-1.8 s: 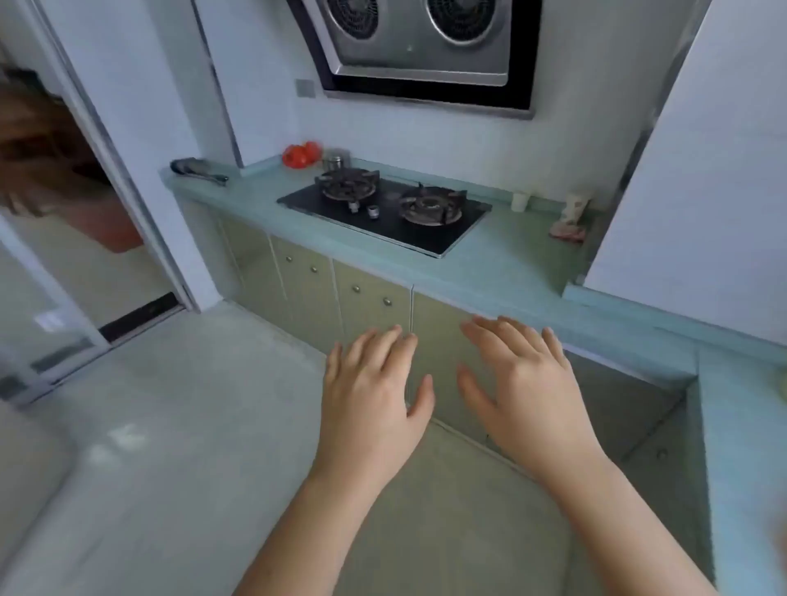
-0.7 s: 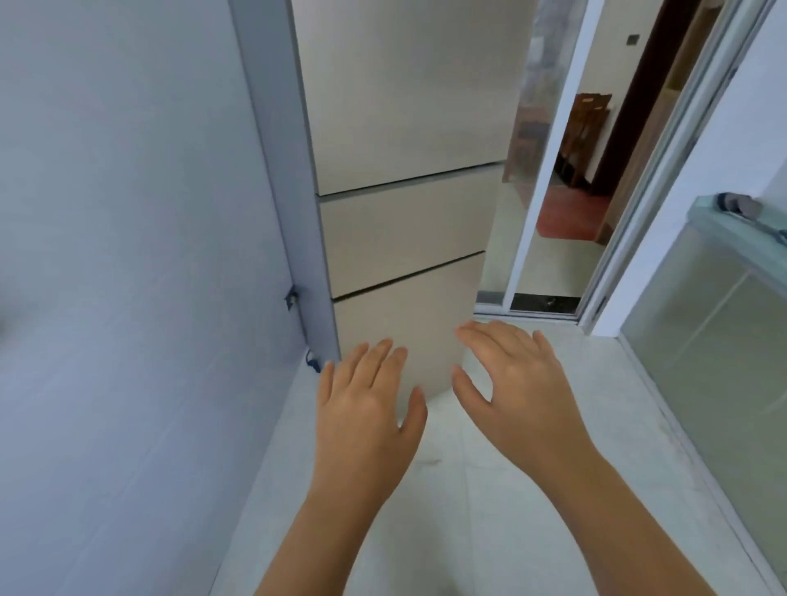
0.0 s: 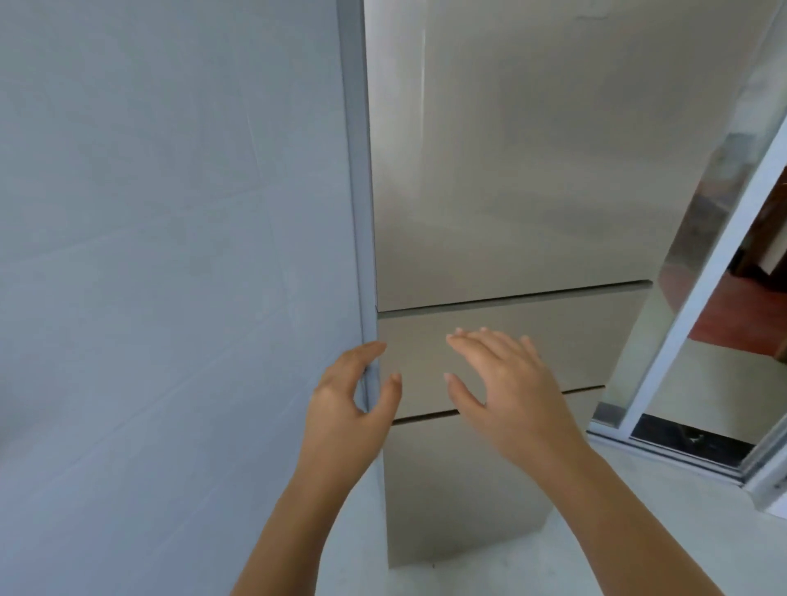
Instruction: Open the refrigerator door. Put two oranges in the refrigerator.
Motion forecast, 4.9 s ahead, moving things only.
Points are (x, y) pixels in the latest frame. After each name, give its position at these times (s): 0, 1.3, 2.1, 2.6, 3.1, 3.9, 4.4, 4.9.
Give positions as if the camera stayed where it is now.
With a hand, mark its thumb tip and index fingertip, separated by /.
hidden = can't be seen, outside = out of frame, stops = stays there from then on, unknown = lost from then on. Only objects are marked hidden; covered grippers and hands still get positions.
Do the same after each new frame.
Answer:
beige upper refrigerator door: (541, 147) (523, 145) (589, 194) (702, 210) outside outside outside outside
left hand: (394, 372)/(392, 340) (389, 258)/(382, 236) (504, 377)/(499, 324) (713, 495)/(727, 429) (773, 465)/(767, 400) (740, 339)/(744, 309) outside outside
right hand: (453, 369)/(453, 342) (424, 283)/(425, 266) (530, 398)/(536, 352) (744, 509)/(748, 445) outside outside outside outside

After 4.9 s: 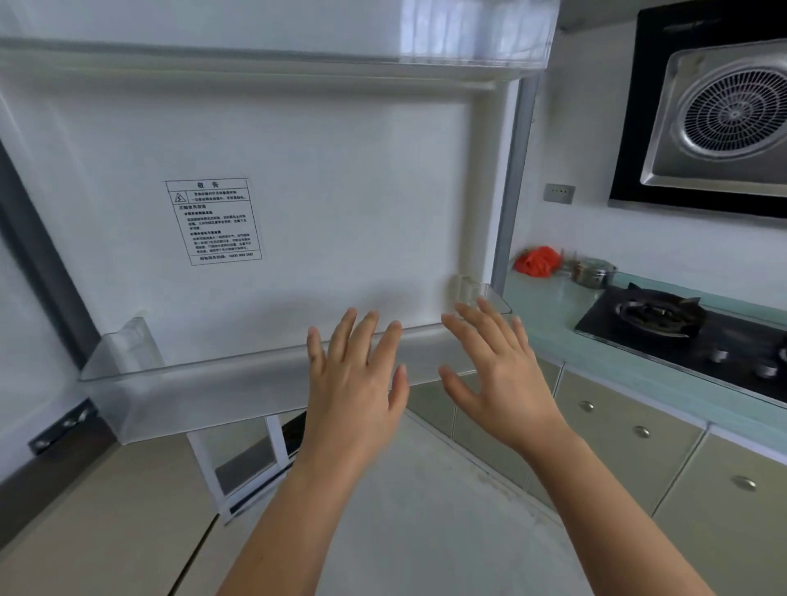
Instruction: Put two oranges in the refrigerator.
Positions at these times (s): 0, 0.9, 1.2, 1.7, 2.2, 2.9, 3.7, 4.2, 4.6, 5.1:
beige upper refrigerator door: (289, 203) (335, 188) (337, 582) stops
left hand: (396, 367)/(389, 335) (411, 310)/(404, 287) (483, 354)/(486, 327) outside unknown
right hand: (442, 363)/(444, 316) (443, 298)/(443, 273) (527, 357)/(532, 337) outside unknown

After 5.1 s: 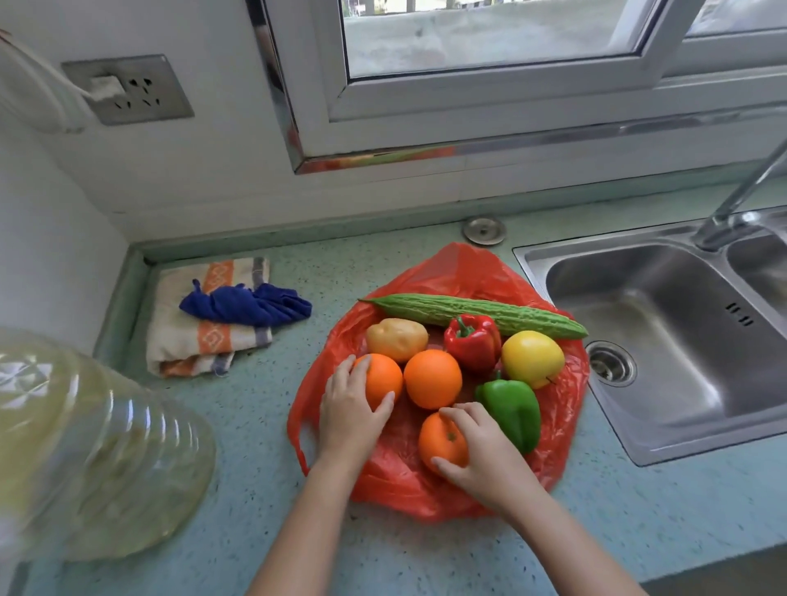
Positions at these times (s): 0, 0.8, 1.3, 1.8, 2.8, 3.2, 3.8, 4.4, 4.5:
large round orange: (378, 380) (384, 373) (535, 351) outside hidden hidden hidden hidden hidden
slightly flattened orange: (444, 442) (453, 430) (622, 422) outside hidden hidden hidden hidden hidden
left hand: (391, 389)/(365, 350) (405, 392)/(372, 344) (563, 386)/(532, 314) outside unknown
right hand: (426, 453)/(434, 399) (433, 450)/(446, 389) (594, 440)/(623, 375) outside unknown

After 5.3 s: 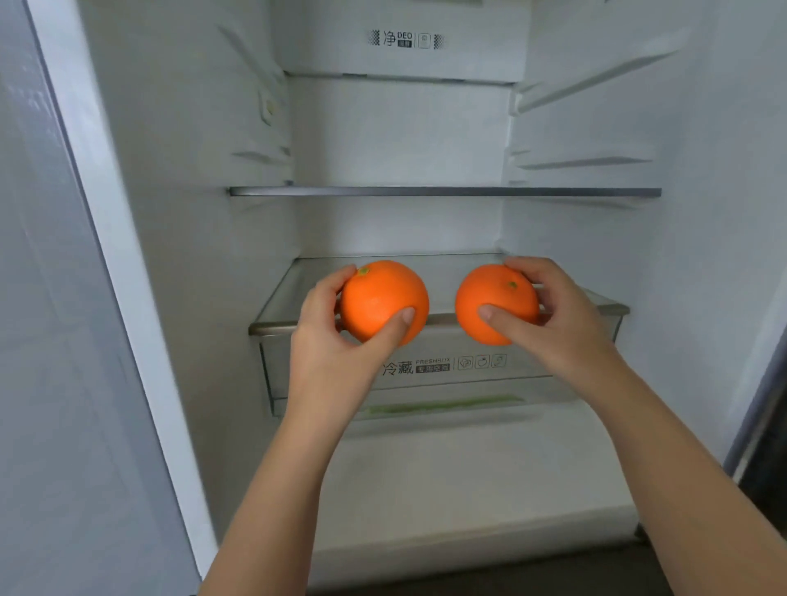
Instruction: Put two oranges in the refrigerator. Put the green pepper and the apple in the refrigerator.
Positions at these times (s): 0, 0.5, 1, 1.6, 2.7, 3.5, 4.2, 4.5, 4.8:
large round orange: (384, 304) (378, 262) (377, 264) (377, 263) (367, 265) (367, 265) hidden hidden hidden
slightly flattened orange: (497, 305) (450, 253) (434, 261) (431, 261) (443, 256) hidden hidden hidden hidden
left hand: (406, 310)/(361, 261) (397, 261)/(365, 223) (393, 259)/(370, 228) (390, 268)/(372, 228) (363, 308)/(344, 277) outside unknown
right hand: (479, 309)/(502, 258) (436, 252)/(445, 216) (423, 258)/(424, 230) (419, 265)/(421, 231) (392, 306)/(388, 286) outside unknown

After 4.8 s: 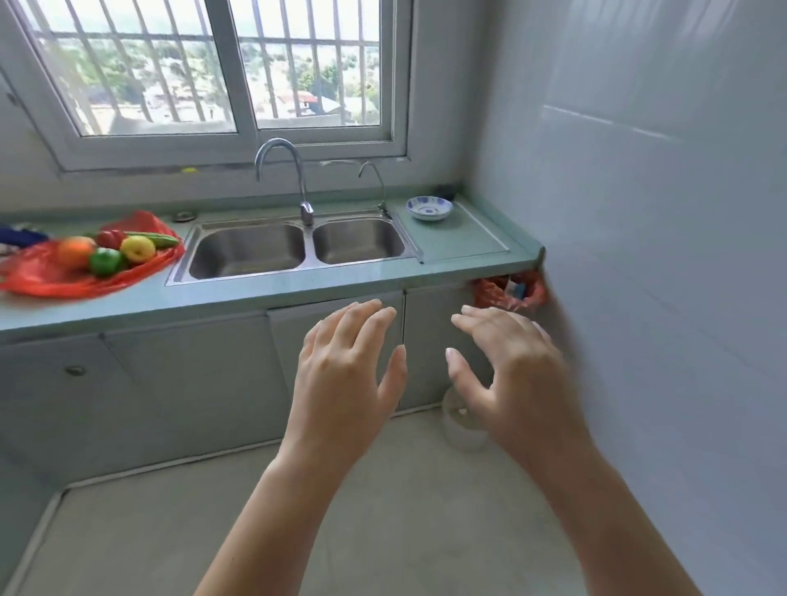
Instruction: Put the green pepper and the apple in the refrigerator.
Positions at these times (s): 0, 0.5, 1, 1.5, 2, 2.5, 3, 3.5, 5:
green bell pepper: (107, 262) (107, 262) (107, 262) (107, 262) (107, 262) (113, 260) (109, 259) (92, 222) (207, 318)
yellow apple: (138, 249) (138, 249) (138, 249) (138, 249) (138, 249) (137, 245) (135, 246) (134, 216) (172, 388)
left hand: (396, 345)/(386, 317) (199, 282)/(195, 270) (71, 254)/(74, 250) (64, 229)/(67, 228) (102, 241)/(93, 240) (121, 254)/(95, 244) (118, 253)/(93, 244) (103, 219)/(77, 204) (166, 318)/(230, 282)
right hand: (454, 349)/(454, 321) (250, 274)/(257, 263) (107, 239)/(121, 236) (100, 232)/(105, 226) (133, 239)/(130, 232) (146, 253)/(127, 235) (139, 254)/(126, 232) (123, 220)/(136, 203) (139, 362)/(191, 393)

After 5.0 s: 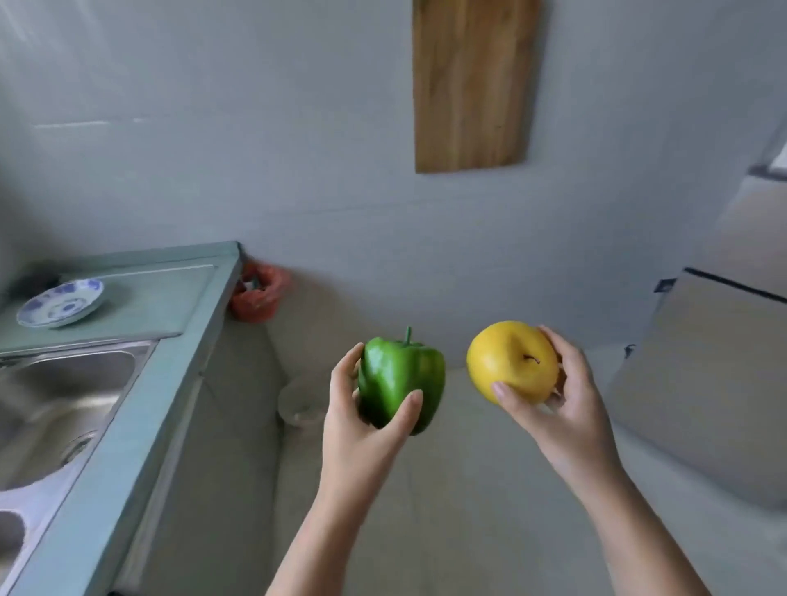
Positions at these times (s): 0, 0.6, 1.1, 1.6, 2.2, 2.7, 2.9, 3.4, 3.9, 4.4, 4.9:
green bell pepper: (401, 383) (732, 322) outside outside outside outside outside outside outside outside outside
yellow apple: (513, 362) outside outside outside outside outside outside outside outside outside outside
left hand: (422, 399)/(373, 342) (770, 331)/(721, 281) outside outside outside outside outside outside outside outside outside
right hand: (496, 391)/(530, 326) outside outside outside outside outside outside outside outside outside outside

